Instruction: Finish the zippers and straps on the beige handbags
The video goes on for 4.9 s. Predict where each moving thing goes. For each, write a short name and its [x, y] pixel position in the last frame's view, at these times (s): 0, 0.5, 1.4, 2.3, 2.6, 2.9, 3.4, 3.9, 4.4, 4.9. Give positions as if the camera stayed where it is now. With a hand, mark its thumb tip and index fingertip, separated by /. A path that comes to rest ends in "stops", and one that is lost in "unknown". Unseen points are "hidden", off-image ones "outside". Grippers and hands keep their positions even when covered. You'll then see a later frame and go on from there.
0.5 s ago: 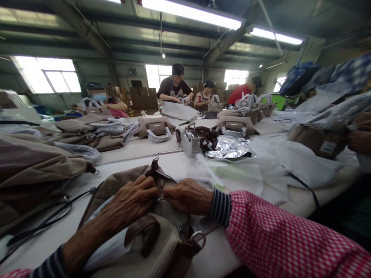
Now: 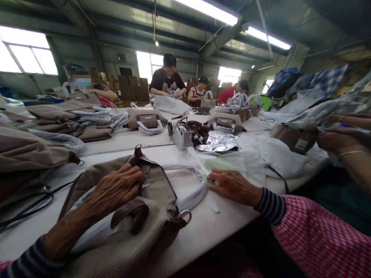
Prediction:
beige ribbed handbag with wrapped handles: [125, 220] [123, 223] [130, 226] [128, 229] [126, 229] [126, 229] [127, 229] [124, 230] [125, 228] [127, 226]
small green sticker: hidden [210, 174] hidden [140, 180] [143, 183] hidden hidden hidden hidden hidden
left hand: [138, 183]/[135, 190] [137, 187]/[136, 193] [135, 187]/[140, 191] [137, 184]/[134, 191] [137, 184]/[140, 185] [138, 183]/[137, 188] [145, 170]/[130, 186] [142, 172]/[131, 188] [137, 173]/[131, 189] [138, 173]/[126, 191]
right hand: [211, 183]/[211, 183] [217, 177]/[218, 182] [140, 181]/[142, 182] [150, 184]/[146, 188] [151, 189]/[148, 191] [152, 186]/[144, 184] [152, 193]/[144, 191] [152, 192]/[144, 192] [147, 196]/[144, 189] [146, 192]/[144, 192]

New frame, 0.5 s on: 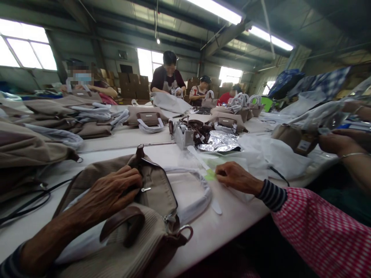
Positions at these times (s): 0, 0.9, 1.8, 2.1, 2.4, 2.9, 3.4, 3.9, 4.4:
beige ribbed handbag with wrapped handles: [122, 224] [129, 227] [127, 230] [125, 230] [125, 230] [126, 231] [123, 231] [124, 229] [126, 227]
small green sticker: [212, 175] hidden [140, 179] [143, 182] hidden hidden hidden hidden hidden
left hand: [137, 187]/[135, 193] [135, 187]/[140, 191] [137, 184]/[133, 190] [137, 183]/[140, 185] [138, 183]/[136, 188] [146, 169]/[129, 186] [142, 171]/[131, 188] [137, 172]/[131, 189] [138, 172]/[125, 191]
right hand: [218, 178]/[220, 182] [140, 181]/[143, 181] [150, 184]/[146, 187] [151, 189]/[148, 190] [153, 185]/[144, 184] [152, 193]/[144, 191] [152, 191]/[143, 191] [147, 196]/[144, 189] [146, 191]/[144, 192]

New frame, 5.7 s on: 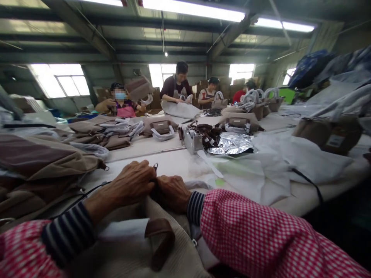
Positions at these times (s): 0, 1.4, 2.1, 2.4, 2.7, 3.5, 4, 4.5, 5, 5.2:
beige ribbed handbag with wrapped handles: [148, 236] [140, 238] [138, 225] [137, 218] [136, 220] [138, 249] [134, 251] [139, 254] stops
coiled brown shoulder strap: hidden hidden hidden hidden [213, 142] [164, 172] [166, 171] [162, 172] stops
left hand: [148, 185]/[152, 187] [150, 186]/[149, 189] [150, 185]/[148, 189] [150, 185]/[147, 189] [149, 185]/[147, 189] [149, 194]/[144, 199] [147, 191]/[141, 199] [146, 194]/[146, 198] stops
right hand: [155, 191]/[156, 187] [220, 178]/[222, 174] [221, 145]/[221, 148] [211, 143]/[211, 142] [213, 141]/[213, 141] [178, 171]/[175, 171] [189, 175]/[190, 179] [178, 154]/[184, 156] [188, 166]/[187, 166] [188, 171]/[183, 172]

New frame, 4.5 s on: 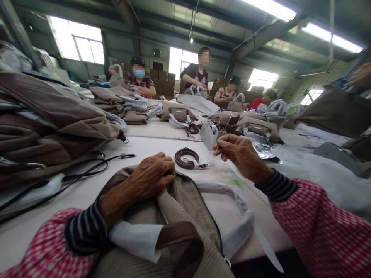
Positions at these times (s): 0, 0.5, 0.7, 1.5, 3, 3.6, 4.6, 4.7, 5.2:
coiled brown shoulder strap: [187, 158] [187, 158] [187, 158] [187, 158] [181, 154] [181, 154] [187, 160] [185, 164] [184, 164]
right hand: [215, 144]/[217, 147] [212, 159]/[210, 158] [212, 164]/[206, 163] [206, 162]/[205, 164] [200, 162]/[200, 165] [187, 165]/[179, 163] [191, 167]/[192, 172] [189, 175]/[189, 179] [184, 177]/[185, 182]

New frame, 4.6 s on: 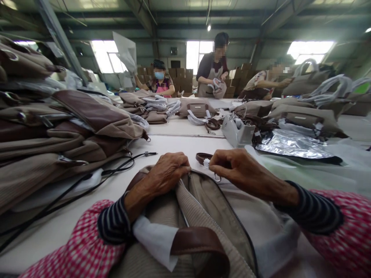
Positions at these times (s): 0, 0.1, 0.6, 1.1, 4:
coiled brown shoulder strap: [207, 161] [206, 164] [204, 164] [204, 162] [216, 160]
right hand: [213, 168]/[213, 173] [210, 176]/[210, 181] [205, 178]/[206, 184] [201, 178]/[202, 183] [193, 176]/[199, 175]

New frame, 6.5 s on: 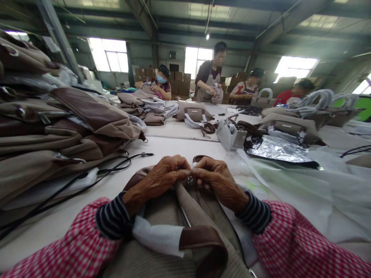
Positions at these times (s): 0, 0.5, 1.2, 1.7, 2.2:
beige ribbed handbag with wrapped handles: [177, 229] [178, 225] [191, 237] [182, 245] [190, 258]
coiled brown shoulder strap: [200, 164] [205, 162] [202, 162] [198, 175] [211, 179]
left hand: [191, 172]/[190, 177] [194, 173]/[189, 178] [197, 213]/[224, 219] [189, 202]/[187, 211] [193, 197]/[187, 211]
right hand: [192, 170]/[196, 175] [190, 171]/[196, 176] [215, 174]/[207, 175] [202, 195]/[204, 192] [199, 204]/[198, 199]

